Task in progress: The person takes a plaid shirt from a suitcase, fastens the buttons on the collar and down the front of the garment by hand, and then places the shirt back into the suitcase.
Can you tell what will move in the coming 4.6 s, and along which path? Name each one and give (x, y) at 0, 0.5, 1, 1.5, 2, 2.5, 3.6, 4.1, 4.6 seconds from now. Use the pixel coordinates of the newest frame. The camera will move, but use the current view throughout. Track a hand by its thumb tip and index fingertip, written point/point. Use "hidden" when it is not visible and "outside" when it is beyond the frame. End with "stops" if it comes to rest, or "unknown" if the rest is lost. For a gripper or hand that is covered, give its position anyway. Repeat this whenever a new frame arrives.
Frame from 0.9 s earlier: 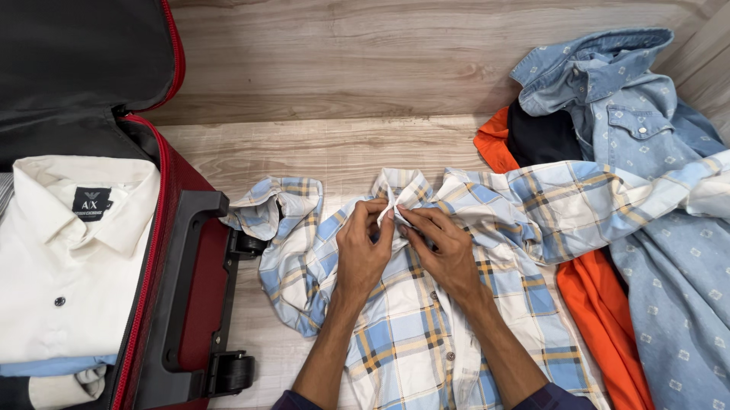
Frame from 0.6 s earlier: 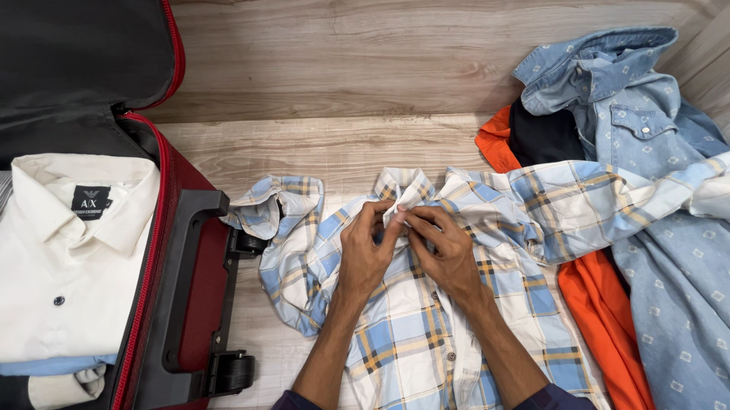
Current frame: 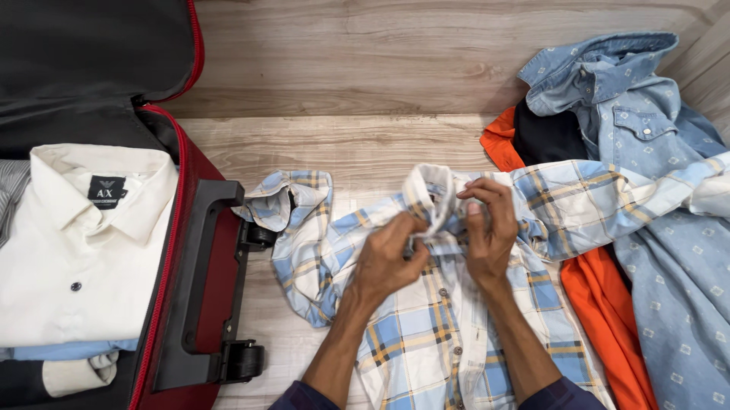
blue and white plaid shirt: (447, 302) (454, 315) (455, 304) (450, 310) (437, 319) (447, 162) outside outside outside
left hand: (418, 240)/(422, 232) (438, 275)/(437, 269) (429, 239)/(426, 233) (365, 201)/(363, 194) (390, 150)/(391, 131) (556, 296)/(542, 218) outside outside (416, 387)/(423, 364)
right hand: (471, 203)/(457, 198) (476, 198)/(459, 188) (493, 186)/(503, 166) (500, 264)/(505, 245) (470, 322)/(479, 254) (465, 198)/(499, 146) outside (566, 206)/(566, 166) (404, 247)/(412, 215)

